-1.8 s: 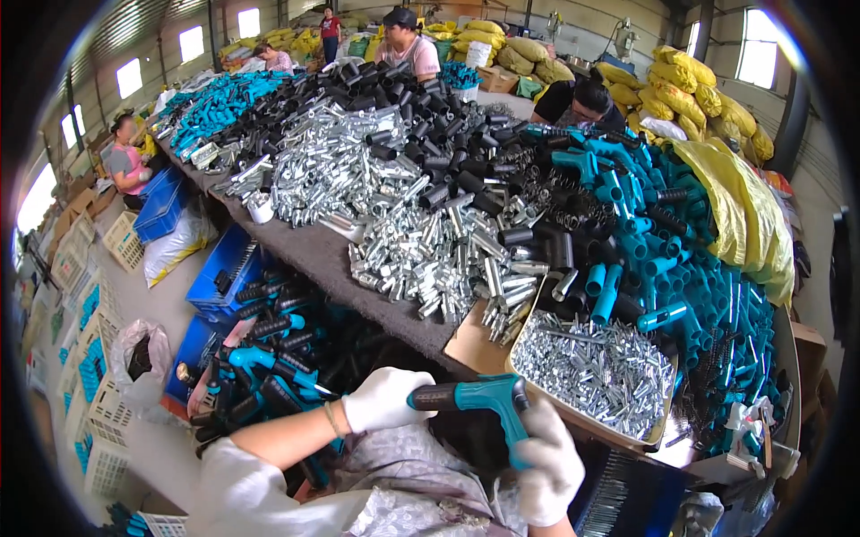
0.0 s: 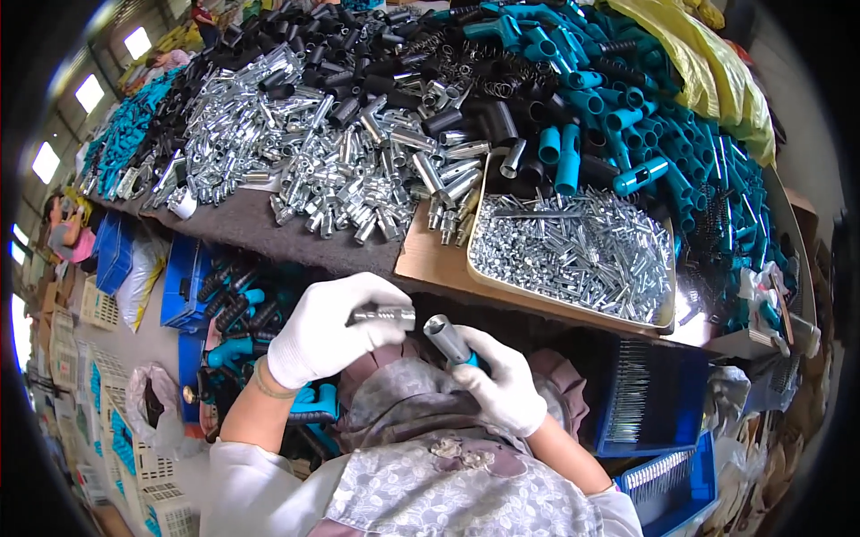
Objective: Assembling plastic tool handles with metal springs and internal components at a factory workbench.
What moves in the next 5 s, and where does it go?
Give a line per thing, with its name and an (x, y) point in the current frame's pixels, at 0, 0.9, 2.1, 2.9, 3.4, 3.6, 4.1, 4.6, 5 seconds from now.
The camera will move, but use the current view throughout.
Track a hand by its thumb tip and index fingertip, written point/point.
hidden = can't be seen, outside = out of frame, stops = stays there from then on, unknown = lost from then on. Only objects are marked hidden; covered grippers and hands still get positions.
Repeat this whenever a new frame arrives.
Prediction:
teal and black pistol-grip tool: (465, 357) (553, 382) (494, 382) (498, 382) (506, 384) (506, 380) (506, 398) (483, 361) (533, 355)
stepped steel nozzle: (383, 317) (422, 335) hidden hidden hidden (431, 345) (429, 310) (427, 275) (543, 223)
left hand: (395, 331)/(402, 302) (423, 328)/(424, 329) (444, 354)/(439, 341) (431, 388)/(452, 359) (440, 379)/(454, 352) (444, 367)/(456, 332) (447, 390)/(475, 367) (462, 298)/(444, 280) (519, 206)/(518, 201)
right hand: (450, 372)/(451, 335) (461, 366)/(469, 333) (459, 380)/(457, 353) (473, 383)/(468, 355) (472, 385)/(475, 355) (477, 382)/(480, 353) (478, 402)/(475, 368) (464, 389)/(475, 335) (524, 361)/(521, 334)

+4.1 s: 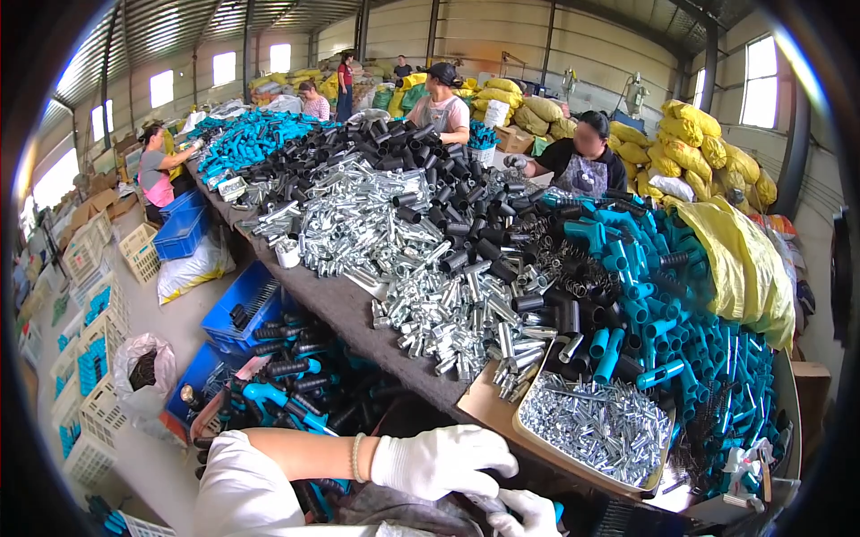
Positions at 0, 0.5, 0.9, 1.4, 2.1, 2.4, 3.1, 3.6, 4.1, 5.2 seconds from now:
teal and black pistol-grip tool: (511, 518) (501, 489) (541, 494) (548, 500) (548, 504) (550, 505) (551, 506) (515, 531) (443, 517) (459, 508)
stepped steel nozzle: (484, 439) (492, 415) (580, 401) (598, 402) (605, 396) (616, 400) (639, 425) (616, 500) hidden hidden
flat metal file: hidden hidden hidden hidden (513, 507) (520, 510) (581, 395) (565, 395) stops
left hand: (481, 494)/(509, 483) (519, 435)/(511, 421) (568, 385)/(568, 381) (575, 384)/(570, 381) (507, 508)/(509, 502) (518, 513)/(515, 511) (563, 411)/(579, 392) (446, 517)/(470, 512) (454, 519)/(469, 495) (464, 519)/(460, 505)
right hand: (489, 516)/(493, 492) (480, 504)/(501, 469) (534, 495)/(536, 478) (546, 501)/(544, 478) (530, 510)/(548, 475) (534, 507)/(551, 479) (563, 503)/(559, 484) (604, 518)/(585, 510) (465, 482)/(469, 476) (470, 481)/(465, 481)

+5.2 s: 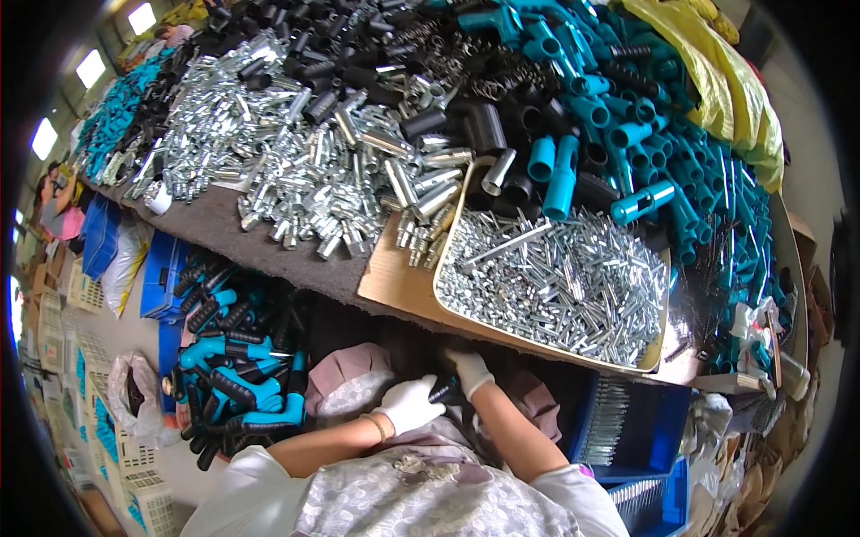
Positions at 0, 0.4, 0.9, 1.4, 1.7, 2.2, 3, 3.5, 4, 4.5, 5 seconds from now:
teal and black pistol-grip tool: (445, 388) hidden hidden hidden (331, 339) (220, 262) (218, 280) (220, 300) stops
teal and black pistol-grip tool: (219, 348) (219, 348) (219, 348) (219, 348) (219, 348) (219, 348) (219, 348) (232, 353) (224, 369) stops
left hand: (448, 406)/(440, 389) (449, 395)/(445, 385) (455, 386)/(454, 377) (450, 386)/(449, 374) (314, 382)/(301, 334) (226, 276)/(209, 257) (221, 295)/(206, 274) (224, 372)/(220, 344) (248, 383)/(244, 370) (260, 361)/(259, 354) (330, 135)/(334, 129)
right hand: (449, 349)/(446, 348) (446, 352)/(445, 346) (456, 342)/(452, 336) (462, 335)/(463, 330) (517, 357)/(505, 351) (483, 362)/(473, 358) (475, 366)/(466, 363) (480, 367)/(471, 365) (474, 369)/(465, 365) (460, 380)/(451, 374) (432, 246)/(433, 239)

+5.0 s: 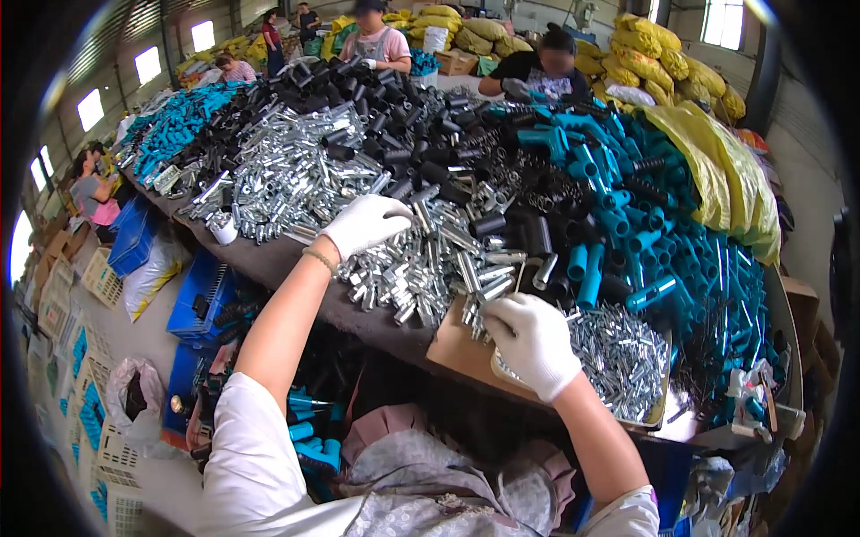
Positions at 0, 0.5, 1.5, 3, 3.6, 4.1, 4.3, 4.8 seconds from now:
slotted steel tube: hidden hidden (470, 404) (480, 420) (499, 453) (487, 460) (485, 457) (497, 452)
dark coil spring: hidden hidden hidden (534, 440) (526, 459) (521, 454) (519, 452) (515, 447)
left hand: (405, 223)/(405, 217) (352, 176)/(352, 169) (464, 424)/(484, 392) (446, 397)/(436, 351) (473, 463)/(476, 435) (472, 464)/(479, 449) (463, 461)/(473, 445) (484, 455)/(485, 445)
right hand: (488, 322)/(488, 317) (479, 295)/(496, 287) (458, 427)/(475, 404) (553, 444)/(558, 424) (534, 453)/(519, 449) (597, 461)/(591, 459) (610, 477)/(610, 471) (612, 476)/(610, 471)

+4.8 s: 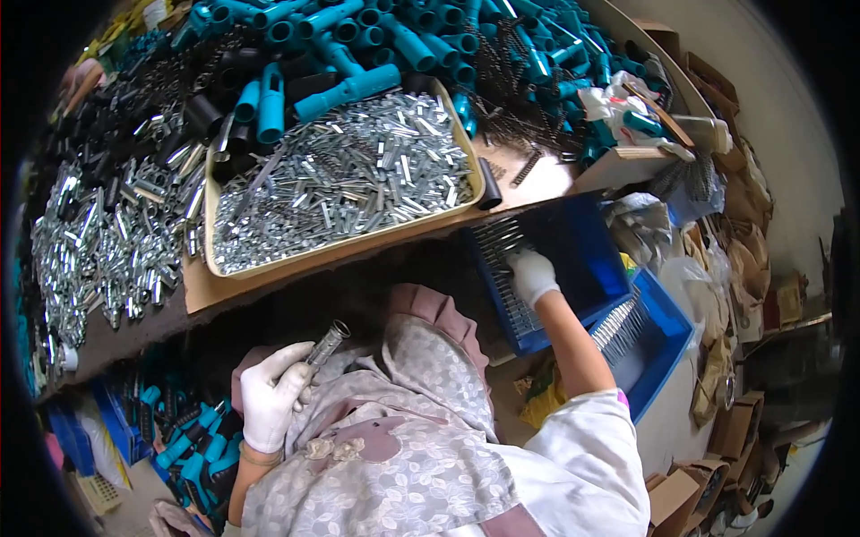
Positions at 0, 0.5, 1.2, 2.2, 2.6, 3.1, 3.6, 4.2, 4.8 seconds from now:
slotted steel tube: (324, 348) (278, 338) (252, 353) (280, 389) (287, 387) (295, 391) (286, 378) (289, 372) (278, 366)
dark coil spring: (339, 329) (288, 298) (261, 312) (305, 367) (312, 365) (317, 373) (309, 352) (313, 348) (297, 341)
long steel plunger rod: hidden (333, 350) (301, 372) (330, 343) (333, 348) (333, 365) hidden hidden hidden
slotted teal plastic sleeve: (347, 91) (347, 91) (347, 91) (347, 91) (347, 91) (347, 91) (347, 91) (347, 91) (334, 104)
left hand: (305, 364)/(311, 348) (298, 371)/(272, 330) (269, 384)/(241, 343) (287, 411)/(270, 381) (292, 409)/(276, 379) (301, 412)/(287, 382) (294, 400)/(275, 368) (288, 398)/(284, 366) (283, 398)/(267, 367)
right hand: (516, 269)/(511, 264) (333, 356)/(327, 342) (309, 372)/(305, 370) (335, 353)/(332, 344) (337, 357)/(335, 351) (322, 387)/(322, 355) (341, 381)/(319, 348) (348, 378)/(309, 354) (339, 117)/(317, 94)

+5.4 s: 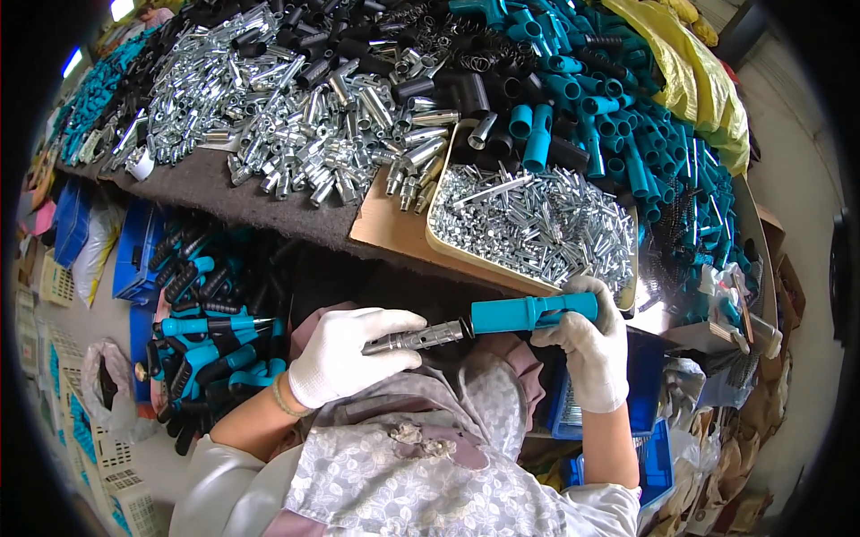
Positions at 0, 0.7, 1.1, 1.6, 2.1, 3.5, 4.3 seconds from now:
slotted steel tube: (425, 337) (406, 354) (395, 381) (445, 373) (428, 356) hidden hidden
slotted teal plastic sleeve: (533, 311) (483, 353) (449, 380) (469, 370) (449, 353) (434, 372) (447, 356)
left hand: (414, 362)/(416, 325) (421, 376)/(422, 331) (423, 407)/(435, 355) (454, 399)/(471, 353) (435, 377)/(446, 331) (438, 393)/(449, 350) (428, 374)/(452, 340)
right hand: (567, 312)/(568, 286) (507, 368)/(502, 336) (457, 397)/(447, 357) (543, 246)/(543, 237) (494, 322)/(497, 316) (441, 365)/(456, 372) (439, 363)/(458, 349)

